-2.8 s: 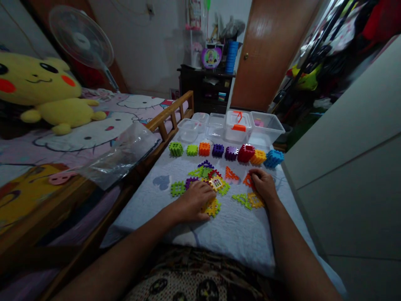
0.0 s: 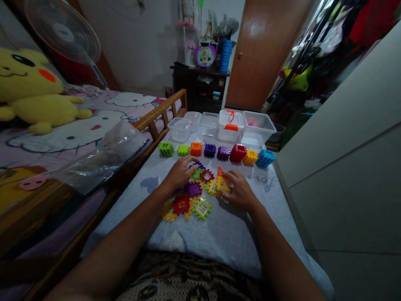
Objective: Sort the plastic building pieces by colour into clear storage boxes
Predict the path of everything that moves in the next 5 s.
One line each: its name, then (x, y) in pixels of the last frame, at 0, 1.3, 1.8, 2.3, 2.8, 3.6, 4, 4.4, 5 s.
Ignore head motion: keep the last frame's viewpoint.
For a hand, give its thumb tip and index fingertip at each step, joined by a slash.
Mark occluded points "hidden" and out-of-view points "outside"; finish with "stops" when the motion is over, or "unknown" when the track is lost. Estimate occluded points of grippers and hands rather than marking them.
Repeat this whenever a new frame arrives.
yellow square tile with cross window: (217, 186) (215, 188) (216, 188) (254, 156) stops
yellow square tile with paned window: (216, 188) (210, 188) (211, 188) (252, 156) (251, 152) hidden hidden hidden hidden
lime green square tile: (214, 188) (214, 188) (214, 188) (214, 188) (214, 188) (214, 188) (214, 188) (213, 185) (222, 184)
left hand: (197, 166)/(199, 163) (180, 170)/(182, 169) stops
right hand: (220, 190)/(220, 178) (215, 197)/(215, 181) (217, 195)/(216, 184) (252, 162)/(254, 151) (253, 158)/(252, 148) (256, 158)/(257, 145) (224, 193)/(220, 182) (217, 190)/(215, 188) (239, 183)/(236, 180)

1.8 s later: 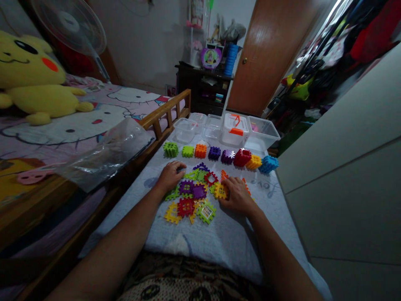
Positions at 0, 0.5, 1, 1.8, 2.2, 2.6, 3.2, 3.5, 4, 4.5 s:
yellow square tile with cross window: (221, 191) (260, 162) (257, 157) stops
yellow square tile with paned window: (220, 192) (259, 163) (256, 158) hidden hidden hidden hidden hidden hidden hidden
lime green square tile: hidden (217, 190) (217, 190) (217, 190) (217, 190) (218, 188) (226, 188) stops
lime green square tile with window: (206, 212) (206, 212) (206, 212) (206, 212) (206, 212) (206, 212) (206, 212) (206, 212) (205, 209) (227, 185)
right hand: (221, 199)/(221, 187) (257, 167)/(259, 157) (257, 163)/(256, 154) (260, 164)/(262, 151) (229, 197)/(225, 186) (222, 194)/(219, 192) (243, 188)/(241, 185) (243, 211)/(239, 202) (206, 222)/(211, 206) (223, 191)/(228, 183)

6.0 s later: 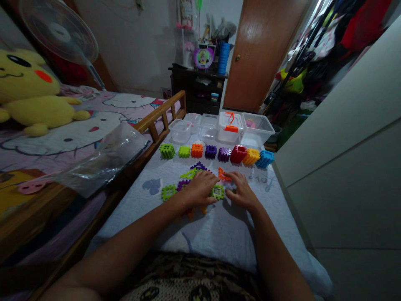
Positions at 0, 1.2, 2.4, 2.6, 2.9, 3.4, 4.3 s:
lime green square tile: (217, 193) (186, 151) hidden hidden hidden hidden hidden
lime green square tile with window: (217, 191) (186, 149) stops
red square tile with round hole: (208, 177) (208, 177) (208, 177) (208, 177) (211, 181) (217, 188) (217, 187)
solid lime green square tile: hidden (196, 174) (196, 174) (196, 174) (200, 175) (201, 176) (206, 179)
left hand: (215, 200)/(221, 183) (184, 157)/(186, 146) (190, 163)/(196, 157) (189, 177)/(196, 176) (191, 177)/(199, 177) (193, 179)/(196, 181) (201, 173)/(205, 170)
right hand: (227, 190)/(223, 176) (241, 177)/(239, 172) (237, 179)/(233, 176) (221, 186)/(213, 180) (215, 191)/(207, 180) (224, 184)/(219, 175) (216, 192)/(216, 181)

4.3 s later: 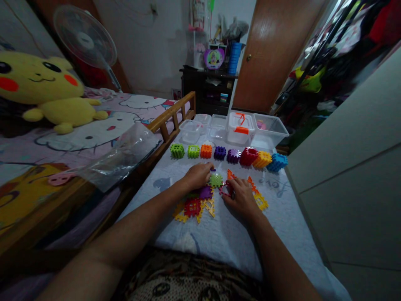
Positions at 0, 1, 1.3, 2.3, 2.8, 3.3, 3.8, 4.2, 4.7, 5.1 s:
red square tile with round hole: (226, 190) (226, 191) (226, 191) (225, 193) (228, 188) (231, 186) (222, 192) stops
red square tile with cross window: (192, 207) (192, 207) (192, 207) (195, 204) (209, 183) (218, 190) stops
solid purple square tile: (206, 192) (208, 191) (209, 181) (209, 175) stops
left hand: (210, 174)/(214, 172) (204, 196)/(205, 193) (206, 177)/(206, 180) (194, 210)/(197, 197) (211, 193)/(213, 182) (216, 188)/(218, 187) (196, 176)/(199, 172) (184, 172)/(185, 170) stops
right hand: (224, 194)/(225, 183) (225, 195)/(225, 185) (225, 195)/(225, 185) (224, 199)/(223, 185) (228, 194)/(226, 180) (230, 193)/(229, 178) (219, 196)/(222, 185) (217, 198)/(218, 186) (217, 198)/(219, 185) (220, 197)/(222, 188)

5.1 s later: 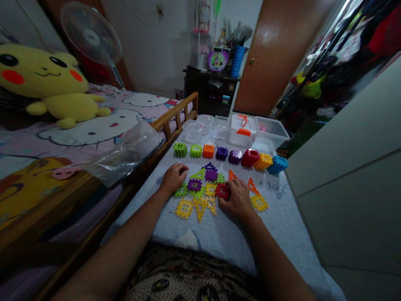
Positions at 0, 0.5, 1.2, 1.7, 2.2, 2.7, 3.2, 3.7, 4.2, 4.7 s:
red square tile with round hole: (222, 192) (230, 192) (231, 191) (258, 152) (253, 153) hidden hidden hidden hidden hidden
red square tile with cross window: (222, 191) (230, 190) (231, 190) (258, 150) (253, 151) stops
right hand: (222, 197)/(224, 187) (227, 197)/(230, 186) (229, 194)/(232, 187) (256, 155)/(258, 148) (253, 157)/(253, 149) (253, 160)/(252, 147) (255, 159)/(258, 144) (237, 183)/(235, 181) (236, 180)/(235, 174) (252, 183)/(252, 181)

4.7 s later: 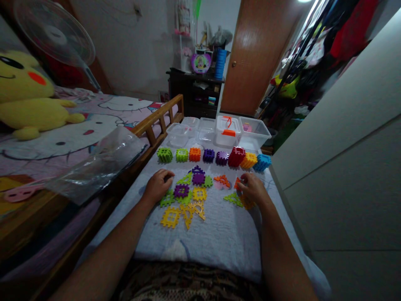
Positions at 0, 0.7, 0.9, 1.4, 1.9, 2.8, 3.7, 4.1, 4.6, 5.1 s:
orange triangle tile: (222, 181) (222, 181) (222, 181) (222, 181) (222, 180) (214, 181) (208, 186) (207, 187) (199, 168) (198, 148)
orange triangle tile: (238, 183) (236, 182) (235, 182) (225, 178) (222, 179) (216, 181) (209, 184) (208, 185) (200, 168) (198, 146)
left hand: (172, 179)/(173, 177) (172, 179)/(174, 177) (172, 179)/(174, 177) (172, 179)/(174, 177) (172, 179)/(174, 178) (202, 190)/(203, 181) (207, 190)/(210, 179) (206, 190)/(209, 179) (199, 172)/(200, 164) (199, 150)/(192, 147)
right hand: (239, 183)/(240, 181) (242, 181)/(239, 176) (238, 185)/(237, 178) (228, 183)/(228, 176) (226, 185)/(230, 185) (223, 185)/(223, 186) (217, 189)/(216, 189) (216, 190)/(215, 190) (220, 186)/(219, 182) (221, 186)/(219, 184)

